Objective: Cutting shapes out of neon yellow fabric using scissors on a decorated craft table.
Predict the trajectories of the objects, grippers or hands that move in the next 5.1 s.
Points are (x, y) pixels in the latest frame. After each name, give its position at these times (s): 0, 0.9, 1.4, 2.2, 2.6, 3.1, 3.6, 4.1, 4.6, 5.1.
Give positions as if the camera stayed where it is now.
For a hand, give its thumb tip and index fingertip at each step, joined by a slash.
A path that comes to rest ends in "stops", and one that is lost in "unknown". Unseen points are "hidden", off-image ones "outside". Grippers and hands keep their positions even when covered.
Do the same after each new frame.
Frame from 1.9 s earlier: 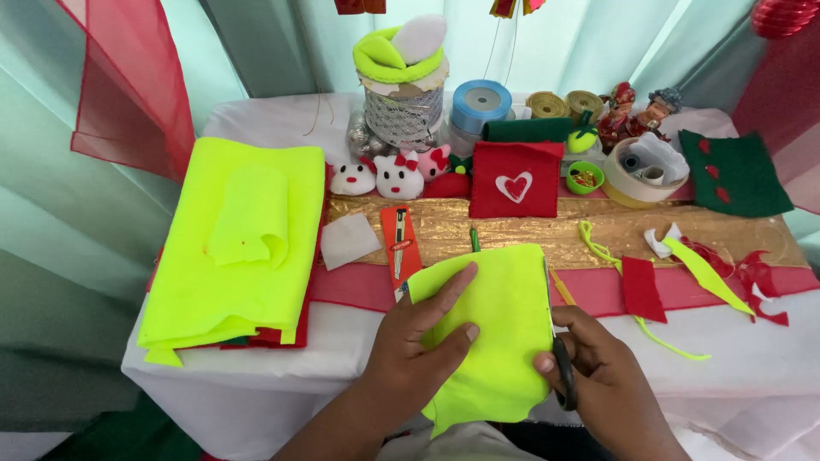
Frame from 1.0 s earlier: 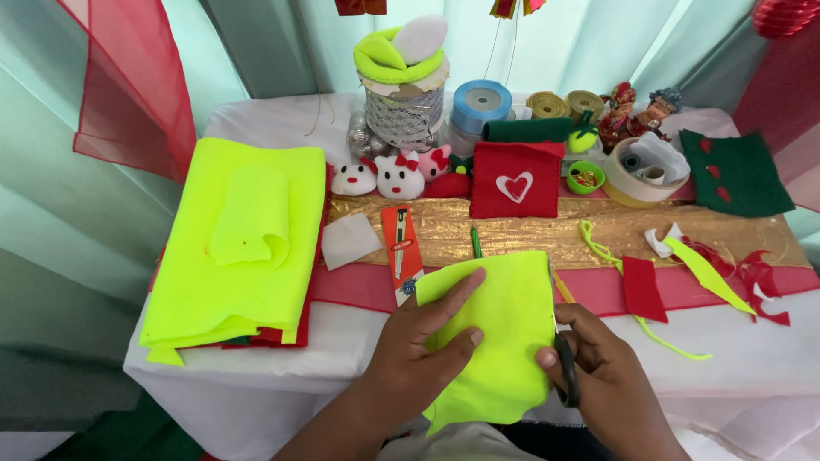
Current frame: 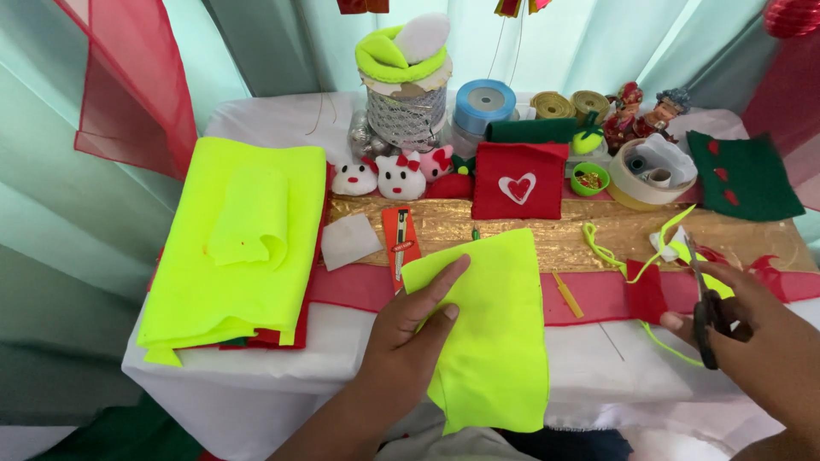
neon yellow fabric piece: (487, 330) (480, 325) (496, 311) (626, 399) (585, 363) (496, 307) (497, 316) (507, 316) (528, 345) (528, 292)
black-handled scissors: (703, 301) (583, 303) (625, 328) (732, 287) (627, 232) (584, 288) (603, 287) (644, 304) (663, 267) (741, 257)
left hand: (452, 310)/(465, 257) (444, 306)/(419, 238) (441, 306)/(408, 238) (478, 348)/(482, 289) (506, 376)/(529, 368) (472, 310)/(484, 270) (491, 330)/(494, 275) (500, 352)/(503, 270) (482, 382)/(529, 291) (498, 362)/(517, 284)
right hand: (657, 313)/(702, 264) (532, 341)/(562, 289) (570, 356)/(605, 300) (710, 368)/(688, 273) (625, 263)/(588, 221) (550, 314)/(579, 262) (573, 318)/(587, 267) (628, 354)/(620, 277) (675, 304)/(631, 248) (740, 305)/(693, 223)

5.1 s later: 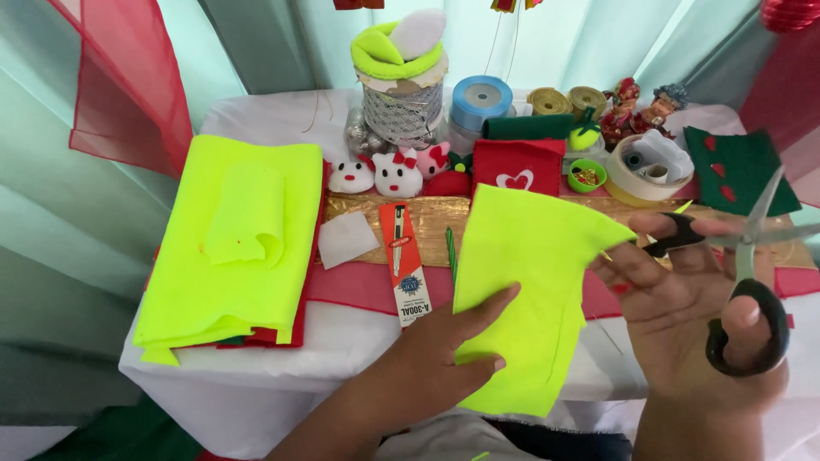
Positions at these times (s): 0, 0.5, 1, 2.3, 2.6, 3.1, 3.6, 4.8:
neon yellow fabric piece: (525, 292) (494, 319) (477, 306) (449, 288) (448, 288) (444, 288) (442, 288) (453, 291)
black-handled scissors: (739, 256) (658, 371) (589, 409) (567, 407) (567, 407) (562, 402) (562, 400) (557, 388)
left hand: (496, 362)/(515, 284) (491, 329)/(476, 265) (470, 316)/(427, 236) (446, 312)/(393, 237) (446, 312)/(395, 236) (444, 314)/(390, 239) (442, 315)/(391, 241) (457, 328)/(398, 237)
right hand: (738, 305)/(691, 221) (648, 406)/(624, 352) outside/(562, 409) (543, 436)/(539, 399) (545, 437)/(537, 400) (544, 436)/(536, 397) (544, 432)/(536, 396) (541, 422)/(543, 380)

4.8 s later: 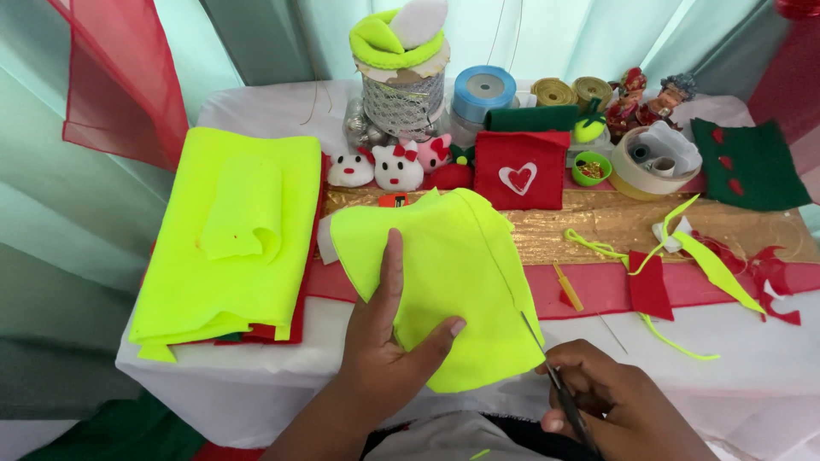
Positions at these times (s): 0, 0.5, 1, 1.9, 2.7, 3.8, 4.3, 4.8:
neon yellow fabric piece: (451, 287) (457, 291) (457, 293) (464, 299) (460, 299) (460, 301) (458, 299) (468, 307)
black-handled scissors: (557, 384) (555, 375) (555, 374) (555, 370) (551, 365) (546, 354) (552, 361) (550, 344)
left hand: (456, 324)/(395, 231) (458, 328)/(399, 232) (458, 327)/(398, 232) (467, 330)/(418, 229) (465, 330)/(414, 228) (465, 331)/(417, 229) (463, 332)/(412, 228) (465, 333)/(420, 233)
right hand: (541, 419)/(543, 376) (535, 404)/(534, 369) (537, 404)/(534, 371) (533, 396)/(530, 361) (532, 394)/(529, 356) (528, 388)/(529, 351) (538, 390)/(532, 351) (534, 374)/(532, 329)

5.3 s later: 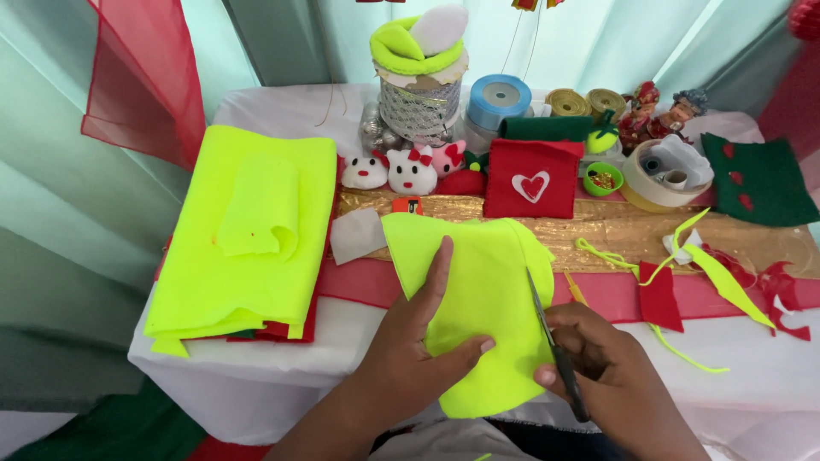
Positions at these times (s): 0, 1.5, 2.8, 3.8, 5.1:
neon yellow fabric piece: (482, 311) (486, 311) (496, 313) (501, 316) (470, 297)
black-handled scissors: (553, 343) (556, 340) (560, 332) (563, 326) (554, 354)
left hand: (485, 341)/(447, 236) (489, 347)/(459, 245) (493, 351)/(473, 249) (496, 358)/(486, 258) (462, 307)/(462, 255)
right hand: (535, 367)/(542, 334) (537, 362)/(540, 326) (539, 356)/(547, 328) (542, 346)/(549, 320) (535, 372)/(539, 339)

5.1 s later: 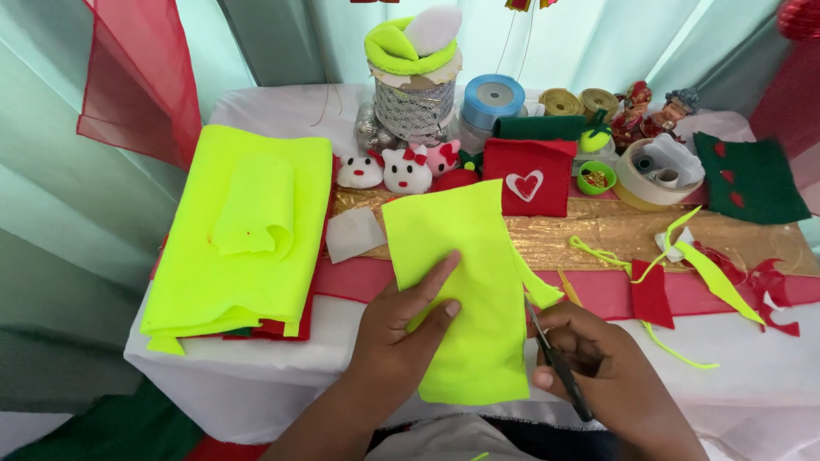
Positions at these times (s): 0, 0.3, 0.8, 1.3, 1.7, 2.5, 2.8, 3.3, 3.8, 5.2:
neon yellow fabric piece: (464, 295) (452, 290) (467, 295) (469, 304) (478, 303) (477, 298) (477, 298) (484, 307) (485, 305) (479, 319)
black-handled scissors: (547, 351) (544, 351) (552, 343) (557, 350) (556, 344) (555, 339) (553, 334) (560, 339) (560, 335) (546, 340)
left hand: (455, 304)/(455, 253) (441, 299)/(438, 248) (459, 315)/(462, 260) (463, 321)/(461, 260) (474, 332)/(473, 264) (474, 331)/(473, 263) (475, 329)/(473, 262) (476, 344)/(484, 278) (478, 341)/(484, 274) (472, 317)/(465, 259)
right hand: (528, 369)/(533, 336) (525, 376)/(528, 343) (548, 371)/(539, 340) (557, 383)/(541, 343) (540, 368)/(546, 333) (535, 361)/(544, 335) (533, 355)/(543, 334) (545, 354)/(552, 327) (541, 355)/(547, 332) (531, 361)/(536, 334)

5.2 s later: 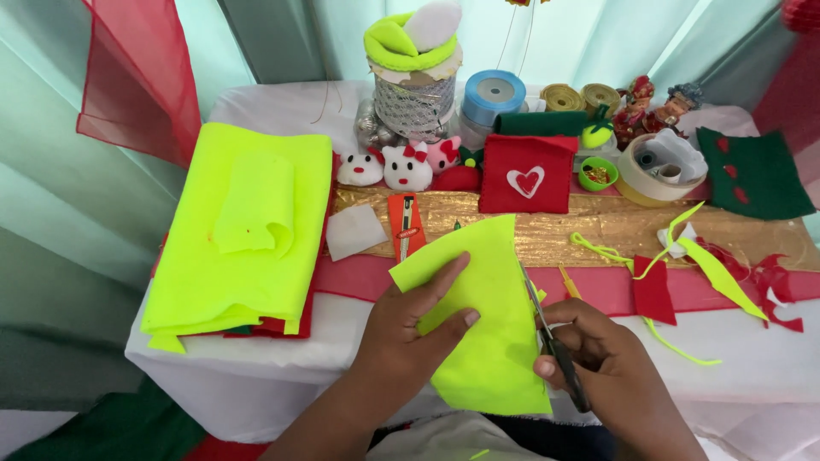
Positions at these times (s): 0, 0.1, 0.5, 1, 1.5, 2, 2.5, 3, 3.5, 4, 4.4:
neon yellow fabric piece: (480, 316) (479, 315) (474, 315) (478, 320) (480, 318) (477, 317) (484, 328) (487, 330) stops
black-handled scissors: (547, 337) (550, 337) (550, 348) (551, 344) (550, 340) (548, 335) (557, 336) (555, 334) (557, 332) (561, 331) (559, 325)
left hand: (473, 314)/(466, 256) (472, 315)/(464, 254) (472, 321)/(462, 255) (478, 327)/(477, 263) (479, 325)/(477, 261) (478, 325)/(472, 259) (484, 341)/(487, 277) (488, 345)/(493, 280) (489, 344)/(492, 278) (492, 353)/(500, 286) (492, 350)/(502, 285)

